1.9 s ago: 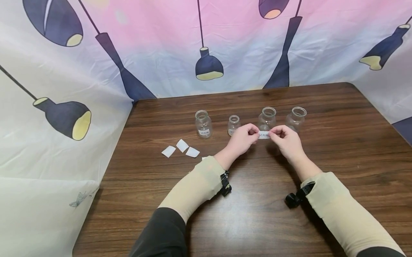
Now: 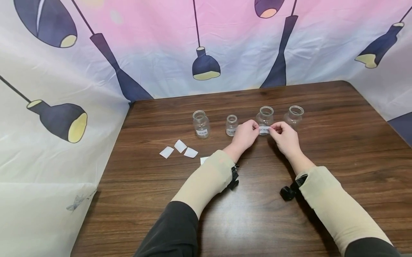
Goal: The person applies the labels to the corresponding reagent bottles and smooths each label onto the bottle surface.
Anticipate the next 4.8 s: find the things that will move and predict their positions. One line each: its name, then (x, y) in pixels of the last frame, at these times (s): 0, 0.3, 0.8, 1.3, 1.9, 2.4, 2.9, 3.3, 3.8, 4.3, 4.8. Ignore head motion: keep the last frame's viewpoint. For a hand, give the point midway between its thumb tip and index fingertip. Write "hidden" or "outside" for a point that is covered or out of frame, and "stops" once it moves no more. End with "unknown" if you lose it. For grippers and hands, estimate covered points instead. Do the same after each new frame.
left hand: (253, 129) (253, 128) (253, 128) (252, 126) (251, 120) stops

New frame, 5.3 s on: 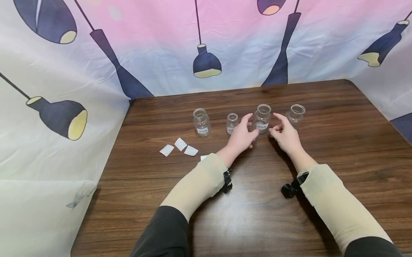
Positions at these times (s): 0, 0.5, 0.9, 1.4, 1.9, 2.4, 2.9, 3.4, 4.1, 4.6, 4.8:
left hand: (251, 121) (250, 123) (248, 125) (246, 126) (238, 121) (232, 125) (222, 129) (210, 135) (199, 143) (195, 149) (196, 154)
right hand: (268, 121) (264, 122) (262, 123) (263, 121) (261, 121) (250, 127) (235, 132) (224, 139) (214, 145) (211, 149) (211, 149)

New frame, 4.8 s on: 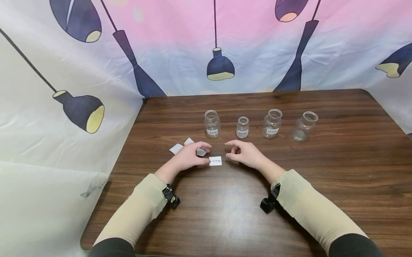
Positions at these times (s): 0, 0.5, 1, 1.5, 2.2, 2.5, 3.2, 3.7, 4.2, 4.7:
white printed label: (216, 161) (216, 161) (216, 161) (218, 157) (230, 150) (233, 151) (235, 149) (235, 149) (237, 146) (239, 148)
left hand: (206, 154) (208, 161) (209, 161) (210, 158) (222, 150) (225, 151) (223, 144) (224, 145) (229, 144) (232, 145)
right hand: (221, 150) (224, 150) (227, 150) (228, 150) (229, 150) (230, 151) (232, 149) stops

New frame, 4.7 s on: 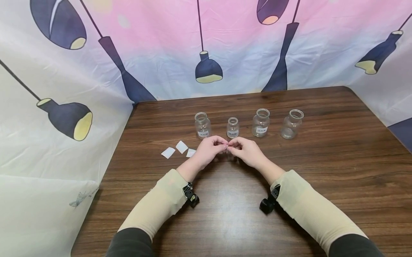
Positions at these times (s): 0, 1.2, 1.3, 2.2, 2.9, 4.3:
white label backing paper: hidden hidden hidden hidden (223, 150) (210, 151)
left hand: (223, 145) (223, 146) (222, 146) (221, 148) (214, 148) (201, 151)
right hand: (223, 147) (222, 149) (221, 149) (224, 150) (230, 149) (238, 146)

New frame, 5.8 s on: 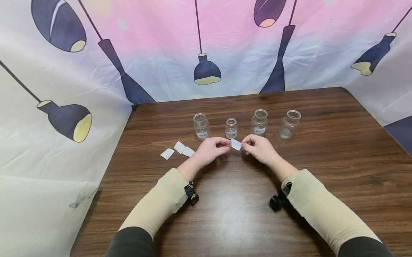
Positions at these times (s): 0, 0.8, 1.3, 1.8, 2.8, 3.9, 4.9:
white printed label: (236, 144) (237, 143) (240, 141) (242, 141) (251, 138) (266, 137) (278, 136)
left hand: (226, 146) (235, 145) (235, 142) (236, 142) (242, 138) (256, 137) (268, 137)
right hand: (238, 145) (234, 145) (240, 140) (243, 140) (253, 139) (267, 138) (280, 136)

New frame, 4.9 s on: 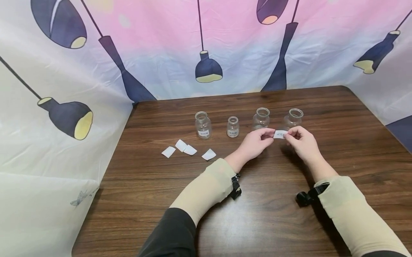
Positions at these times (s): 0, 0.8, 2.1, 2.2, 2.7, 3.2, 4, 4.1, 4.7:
white printed label: (280, 134) (292, 134) stops
left hand: (270, 135) (283, 139) (284, 135) (283, 135) (281, 134) (281, 132) (279, 124) (279, 124) (282, 120)
right hand: (282, 135) (294, 135) (295, 133) (294, 133) (294, 132) (297, 130) (292, 122) stops

